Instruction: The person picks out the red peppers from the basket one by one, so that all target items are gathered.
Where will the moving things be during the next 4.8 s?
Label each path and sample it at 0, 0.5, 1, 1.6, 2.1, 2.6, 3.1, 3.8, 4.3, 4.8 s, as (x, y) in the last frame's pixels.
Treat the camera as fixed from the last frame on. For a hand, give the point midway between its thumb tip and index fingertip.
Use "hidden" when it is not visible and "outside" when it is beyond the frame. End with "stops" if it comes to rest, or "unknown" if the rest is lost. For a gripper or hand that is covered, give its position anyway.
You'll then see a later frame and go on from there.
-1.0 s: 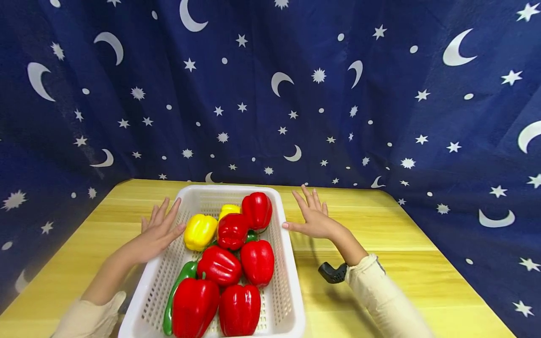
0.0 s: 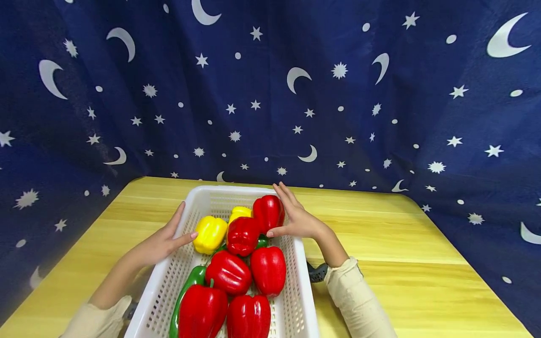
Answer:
red bell pepper: (268, 214) (268, 214) (268, 214) (268, 214) (268, 214) (268, 212) (272, 206) (281, 202) (287, 201) (293, 202)
right hand: (276, 209) (274, 213) (273, 214) (273, 214) (274, 214) (275, 212) (279, 207) (290, 201) (298, 200) (303, 202)

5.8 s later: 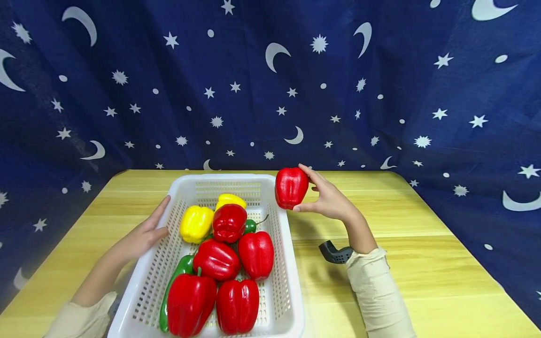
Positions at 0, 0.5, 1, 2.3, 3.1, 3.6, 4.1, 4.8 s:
red bell pepper: (292, 188) (300, 188) (302, 195) (304, 206) (308, 208) (307, 208) (306, 208) (302, 208)
right hand: (303, 187) (311, 187) (311, 193) (315, 205) (320, 207) (319, 206) (318, 204) (313, 197)

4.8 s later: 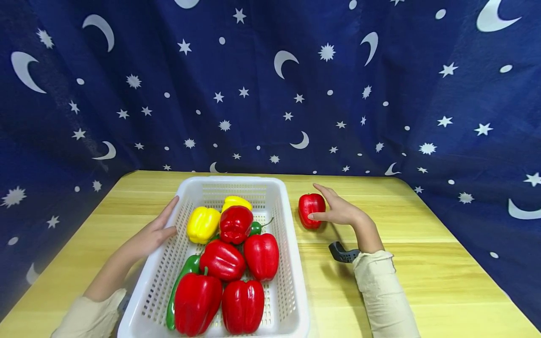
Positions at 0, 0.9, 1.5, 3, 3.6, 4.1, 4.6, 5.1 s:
red bell pepper: (236, 224) (236, 224) (236, 224) (235, 225) (237, 224) (238, 220) (244, 214) (265, 202)
right hand: (319, 201) (290, 200) (257, 212) (241, 227) (243, 227) (246, 224) (254, 218) (279, 208)

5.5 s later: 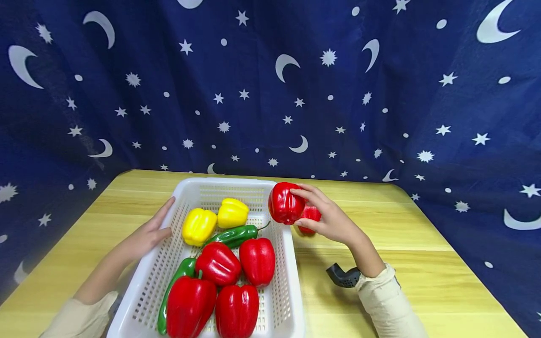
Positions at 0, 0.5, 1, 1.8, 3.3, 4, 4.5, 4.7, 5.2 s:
red bell pepper: (287, 203) (325, 195) (342, 200) (341, 212) stops
right hand: (300, 209) (339, 203) (355, 205) (352, 216) (343, 206) (326, 211) (295, 224) (282, 229) (252, 240)

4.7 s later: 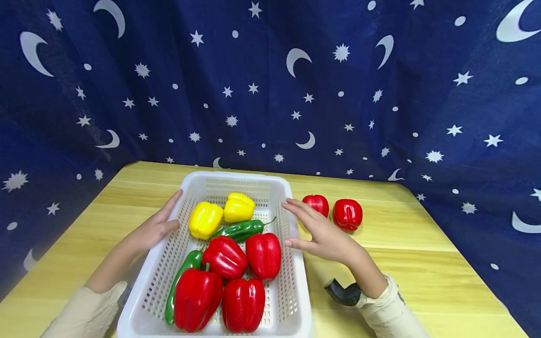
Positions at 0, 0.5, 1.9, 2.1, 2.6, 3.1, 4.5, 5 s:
red bell pepper: (264, 256) (264, 256) (262, 250) (263, 246) (272, 229) (291, 222) (324, 240) (320, 246)
right hand: (291, 226) (260, 236) (261, 252) (261, 245) (270, 231) (292, 222) (324, 242) (321, 247)

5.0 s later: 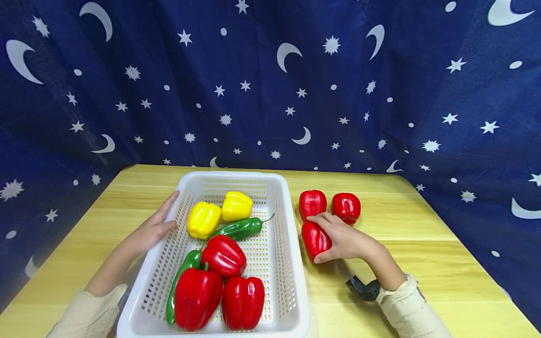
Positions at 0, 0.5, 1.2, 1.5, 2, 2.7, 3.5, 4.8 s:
red bell pepper: (317, 241) (318, 242) (318, 242) (318, 241) (316, 242) (309, 244) (299, 244) (299, 244)
right hand: (318, 242) (319, 243) (320, 242) (321, 241) (319, 241) (317, 240) (287, 210) (226, 257)

